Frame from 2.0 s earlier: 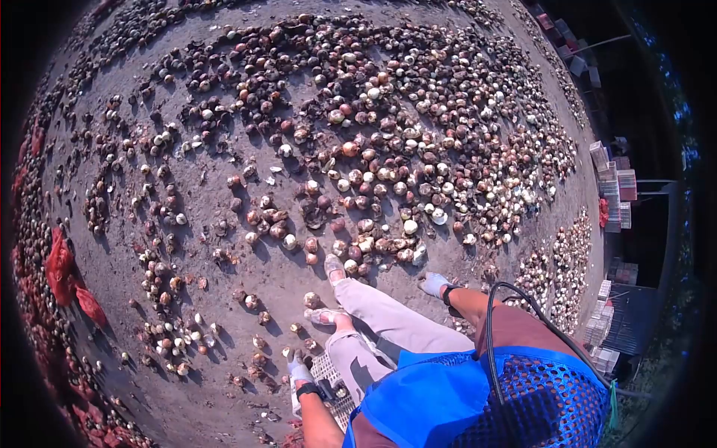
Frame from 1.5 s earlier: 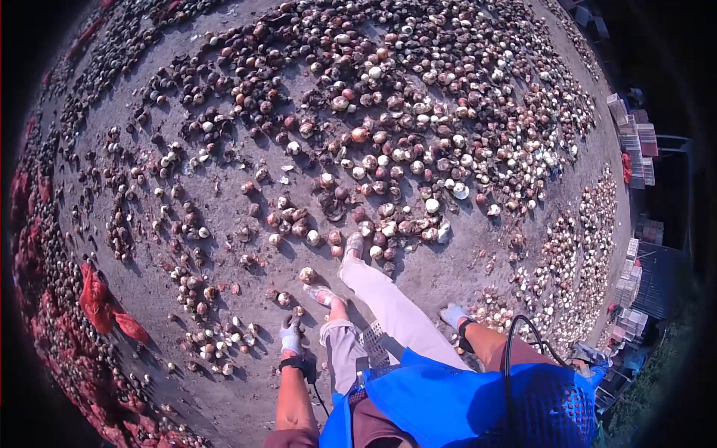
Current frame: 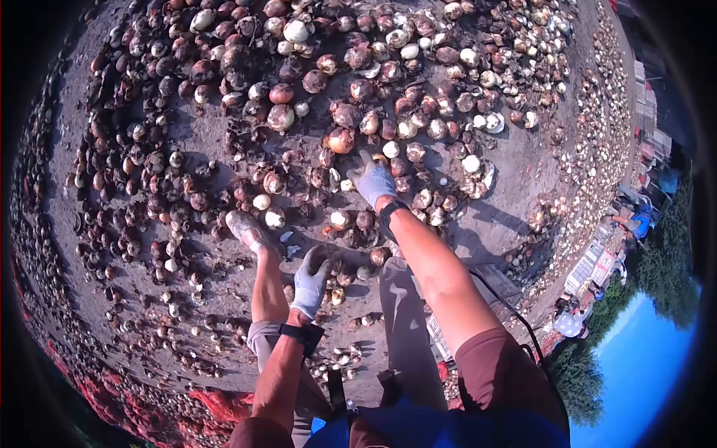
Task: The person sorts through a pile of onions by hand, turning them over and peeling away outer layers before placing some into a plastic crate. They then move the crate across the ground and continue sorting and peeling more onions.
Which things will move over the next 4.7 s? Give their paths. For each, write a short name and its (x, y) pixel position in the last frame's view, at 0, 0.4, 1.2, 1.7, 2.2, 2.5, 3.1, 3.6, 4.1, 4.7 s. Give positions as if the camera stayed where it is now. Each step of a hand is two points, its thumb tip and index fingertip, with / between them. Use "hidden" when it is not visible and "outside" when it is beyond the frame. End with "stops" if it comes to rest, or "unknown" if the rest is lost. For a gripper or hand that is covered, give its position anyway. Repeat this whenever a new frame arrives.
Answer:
orange onion: (341, 140) (331, 146) (272, 259) (255, 258) (247, 287) (256, 293) (300, 288) (351, 295) (352, 305) (339, 310)
large pale onion with brown skin: (281, 116) (281, 116) (282, 117) (239, 211) (243, 247) (254, 252) (306, 252) (361, 264) (362, 274) (349, 278)
reddish-brown onion: (315, 81) (315, 81) (315, 81) (315, 81) (315, 81) (309, 88) (379, 231) (524, 323) hidden hidden
left hand: (329, 263)/(322, 247) (322, 258)/(322, 246) (237, 249)/(265, 213) (199, 222)/(241, 200) (208, 211)/(241, 213) (221, 224)/(250, 225) (285, 248)/(312, 231) (356, 255)/(368, 248) (344, 260)/(352, 256) (322, 265)/(333, 263)
right hand: (350, 174)/(366, 153) (329, 139)/(331, 137) (287, 129)/(271, 110) (240, 234)/(220, 183) (300, 94)/(304, 75) (301, 90)/(310, 76) (371, 234)/(386, 216) (516, 325)/(531, 317) (428, 245)/(434, 227) (372, 172)/(372, 155)

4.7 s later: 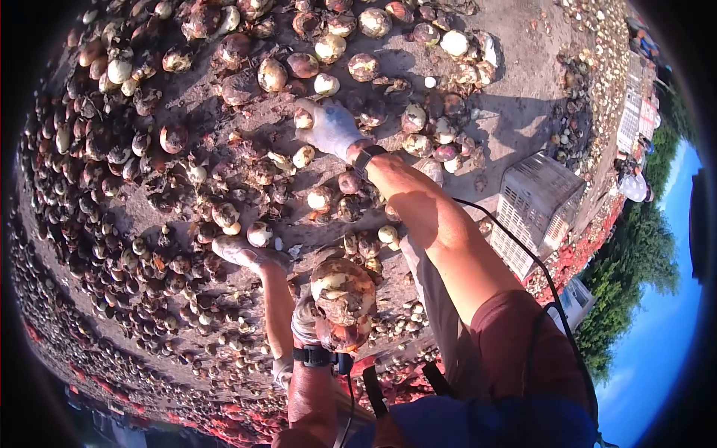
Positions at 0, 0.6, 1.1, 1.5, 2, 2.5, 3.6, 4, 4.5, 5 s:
white plastic crate: (538, 211) (538, 211) (538, 211) (538, 211) (538, 211) (538, 211) (532, 194) (521, 167) (526, 159) (526, 159)
orange onion: (345, 334) (350, 312) (372, 270) (435, 270) (457, 283) (553, 260) hidden hidden hidden hidden
large pale onion with brown skin: (342, 290) (345, 268) (384, 234) (423, 225) (452, 242) (568, 243) hidden hidden hidden hidden
mottled tan onion: (305, 116) (568, 222) hidden hidden hidden hidden hidden hidden hidden hidden
golden onion: (453, 104) (453, 104) (453, 104) (453, 104) (453, 104) (453, 104) (453, 104) (453, 104) (443, 106) (503, 133)
left hand: (294, 301)/(317, 278) (311, 272)/(336, 249) (350, 247)/(356, 221) (402, 247)/(387, 214) (440, 263)/(439, 234) (457, 263)/(440, 227) (420, 259)/(402, 231) (428, 261)/(410, 234) (421, 265)/(402, 240) (428, 265)/(412, 237)
right hand: (308, 134)/(297, 111) (565, 220)/(579, 213) (395, 277)/(426, 217) (446, 240)/(426, 211) (461, 246)/(456, 216) (565, 247)/(571, 238) (541, 204)/(544, 207) (547, 129)/(544, 130) (451, 115)/(450, 93) (528, 136)/(518, 132)

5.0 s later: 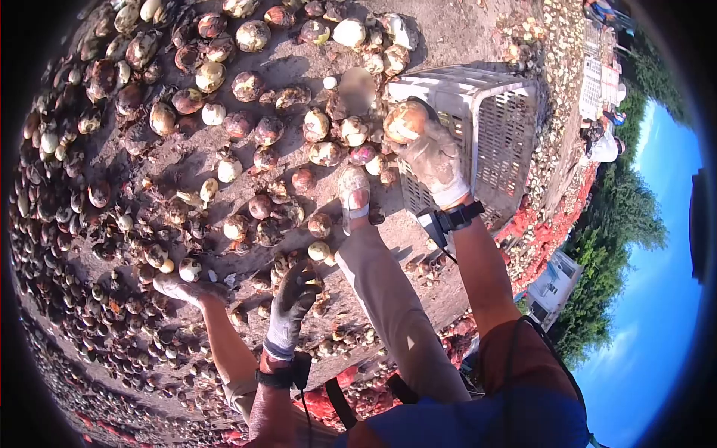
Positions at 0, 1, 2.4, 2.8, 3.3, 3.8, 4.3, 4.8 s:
mottled yellow onion: (325, 153) (379, 156) hidden hidden hidden hidden hidden hidden
dark brown onion with loose skin: hidden hidden (302, 263) (302, 263) (300, 263) (264, 252) (270, 291) (284, 269)
left hand: (311, 295)/(305, 261) (295, 309)/(287, 273) (329, 350)/(329, 317) (329, 346)/(323, 311) (335, 338)/(331, 304) (244, 291)/(226, 272) (256, 306)/(251, 283) (206, 301)/(211, 280)
right hand: (433, 118)/(418, 115) (364, 177)/(397, 145) (319, 272)/(320, 269) (307, 264)/(311, 260) (300, 258)/(300, 258) (265, 275)/(269, 229) (273, 313)/(270, 263) (309, 253)/(277, 255)

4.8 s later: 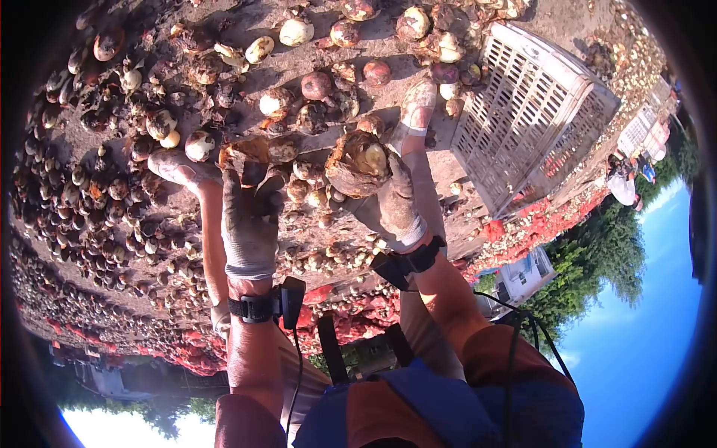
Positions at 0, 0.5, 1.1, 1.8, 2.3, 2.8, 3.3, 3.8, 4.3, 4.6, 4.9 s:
dark brown onion with loose skin: (358, 164) (354, 180) (341, 165) hidden hidden hidden hidden hidden hidden hidden hidden
smooth red-orange onion: (108, 44) (108, 44) (108, 44) (108, 44) (108, 44) (114, 52) (58, 255) (60, 272) (65, 284) (74, 280) (90, 260)
small red and white onion: hidden hidden hidden hidden (50, 117) (50, 117) (50, 117) (50, 117) (50, 117) (60, 152) (91, 148)
left hand: (228, 188)/(243, 158) (257, 178)/(270, 152) (189, 194)/(186, 166) (192, 182)/(207, 157) (153, 210)/(166, 172) (88, 245)/(98, 208) (52, 285)/(56, 228) (58, 280)/(51, 252) (63, 289)/(57, 263) (68, 282)/(62, 257) (74, 262)/(73, 233)
right hand: (398, 153)/(347, 144) (388, 163)/(351, 143) (342, 189)/(348, 139) (339, 190)/(343, 177) (212, 84)/(208, 53) (104, 68)/(104, 47) unknown

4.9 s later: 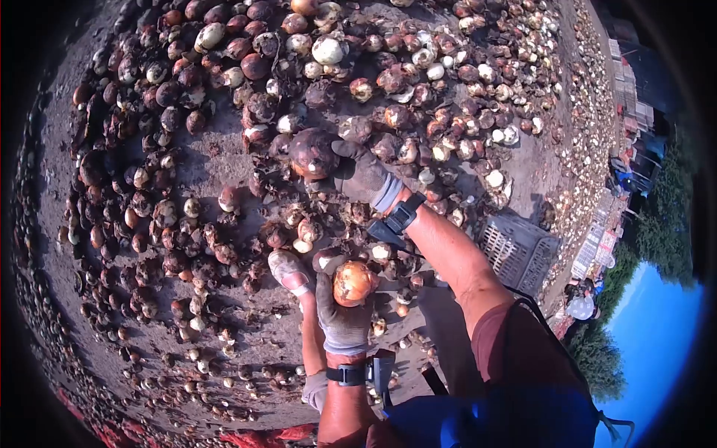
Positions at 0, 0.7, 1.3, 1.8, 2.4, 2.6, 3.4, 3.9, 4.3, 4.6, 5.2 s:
smooth red-orange onion: (353, 283) (441, 274) hidden hidden hidden hidden hidden hidden hidden hidden hidden
large dark red onion: (314, 153) (551, 268) hidden hidden hidden hidden hidden hidden hidden hidden hidden
dark purple onion: (319, 94) (319, 94) (319, 94) (319, 94) (318, 94) (319, 111) (344, 275) (341, 266) (340, 266) (352, 269) (426, 276)
large white onion: (327, 50) (327, 50) (327, 50) (327, 50) (327, 50) (327, 50) (324, 51) (336, 206) stops
mottled red and white onion: (361, 88) (361, 88) (361, 88) (361, 88) (361, 88) (361, 88) (361, 88) (361, 88) (320, 106) (327, 110) (537, 252)
left hand: (320, 277)/(340, 258) (444, 277)/(439, 260) (476, 274)/(467, 259) (428, 259)/(426, 247) (375, 258)/(378, 247) (371, 257)/(374, 247) (314, 262)/(339, 235) (307, 251)/(333, 224) (307, 248)/(332, 221) (321, 252)/(342, 227) (411, 256)/(419, 240)
right hand: (338, 145)/(311, 142) (529, 261)/(547, 244) (554, 277)/(566, 277) (404, 180)/(405, 158) (316, 105)/(317, 87) (334, 94)/(312, 109) (314, 62)/(316, 38) (334, 128)/(337, 114) (314, 115)/(311, 90) (320, 97)/(314, 94) (539, 244)/(549, 240)

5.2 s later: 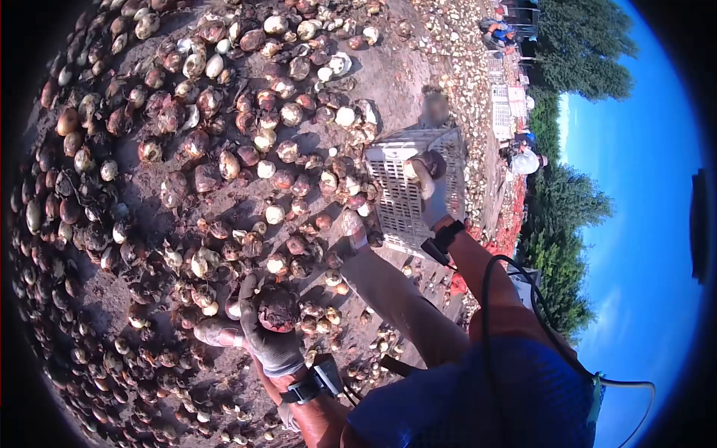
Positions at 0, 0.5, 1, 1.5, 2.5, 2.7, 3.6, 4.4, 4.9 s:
dark purple onion: (278, 309) (322, 281) (460, 180) hidden hidden hidden hidden hidden hidden
flaky orange and white onion: hidden hidden hidden hidden (157, 373) (157, 373) (153, 384) (214, 411) (223, 411)
left hand: (244, 309)/(252, 277) (282, 279)/(299, 254) (307, 278)/(299, 254) (221, 315)/(222, 292) (166, 372)/(167, 350) (166, 370)/(164, 350) (202, 405)/(198, 387) (214, 437)/(203, 417) (226, 434)/(216, 420)
right hand: (415, 166)/(428, 152) (329, 305)/(309, 263) (446, 180)/(462, 162) (188, 241)/(171, 221) (54, 308)/(41, 300) (52, 300)/(41, 300) (160, 385)/(159, 397) (184, 409)/(174, 416) (169, 386)/(167, 391)

